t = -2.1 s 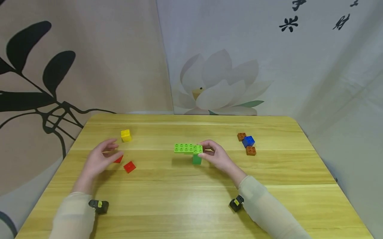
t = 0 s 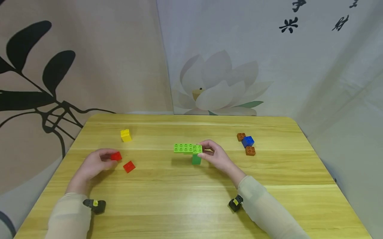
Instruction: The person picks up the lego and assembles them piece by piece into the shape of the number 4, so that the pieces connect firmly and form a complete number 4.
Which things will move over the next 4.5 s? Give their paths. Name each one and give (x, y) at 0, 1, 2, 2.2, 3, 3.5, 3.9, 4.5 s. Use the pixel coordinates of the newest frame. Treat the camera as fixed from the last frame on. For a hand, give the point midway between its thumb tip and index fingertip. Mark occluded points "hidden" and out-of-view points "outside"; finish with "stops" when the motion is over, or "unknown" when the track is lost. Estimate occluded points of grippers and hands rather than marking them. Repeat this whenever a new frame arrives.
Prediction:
flat red square lego brick: (116, 157) (148, 151) (175, 154) (177, 154) stops
left hand: (114, 157) (146, 151) (172, 153) (174, 152) (176, 148) stops

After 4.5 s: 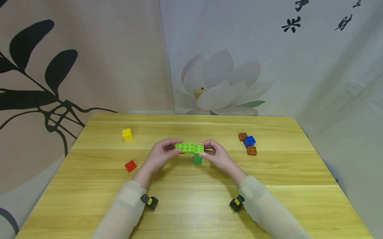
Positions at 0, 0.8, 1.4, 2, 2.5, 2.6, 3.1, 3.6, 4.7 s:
left hand: (177, 146) (149, 150) (130, 152) (130, 157) (129, 160) (129, 161) (129, 165) stops

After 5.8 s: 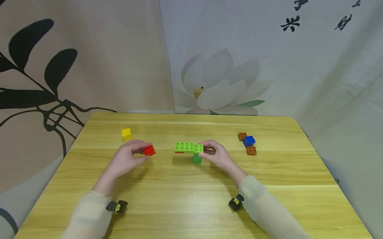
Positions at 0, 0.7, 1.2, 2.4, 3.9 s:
flat red square lego brick: (149, 151) (180, 145) (194, 145) (199, 145) (199, 146)
left hand: (147, 151) (178, 146) (191, 145) (196, 146) (196, 147)

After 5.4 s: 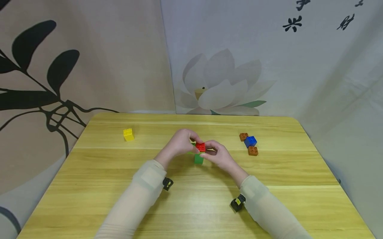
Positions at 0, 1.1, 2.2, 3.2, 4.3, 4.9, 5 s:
left hand: (197, 149) (196, 149) (192, 140) (147, 133) (124, 129) (125, 132) (125, 133)

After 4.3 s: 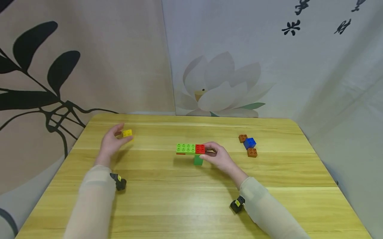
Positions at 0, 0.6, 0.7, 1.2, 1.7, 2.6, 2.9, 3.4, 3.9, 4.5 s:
yellow lego brick: (127, 134) (127, 134) (128, 135) (131, 136) (140, 138) (171, 130) (183, 131) (197, 138) (202, 142) (201, 143)
left hand: (124, 130) (125, 133) (125, 134) (126, 137) (135, 137) (166, 130) (178, 131) (192, 137) (198, 142) (197, 143)

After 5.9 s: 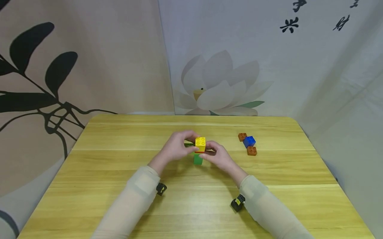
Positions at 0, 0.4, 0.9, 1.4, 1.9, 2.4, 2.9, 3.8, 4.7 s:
left hand: (196, 144) (196, 145) (196, 145) (196, 145) (196, 143) (197, 143) (196, 143) (175, 146) (176, 148)
right hand: (197, 150) (197, 150) (197, 150) (197, 150) (197, 150) (197, 150) (197, 150) (218, 148) (245, 137)

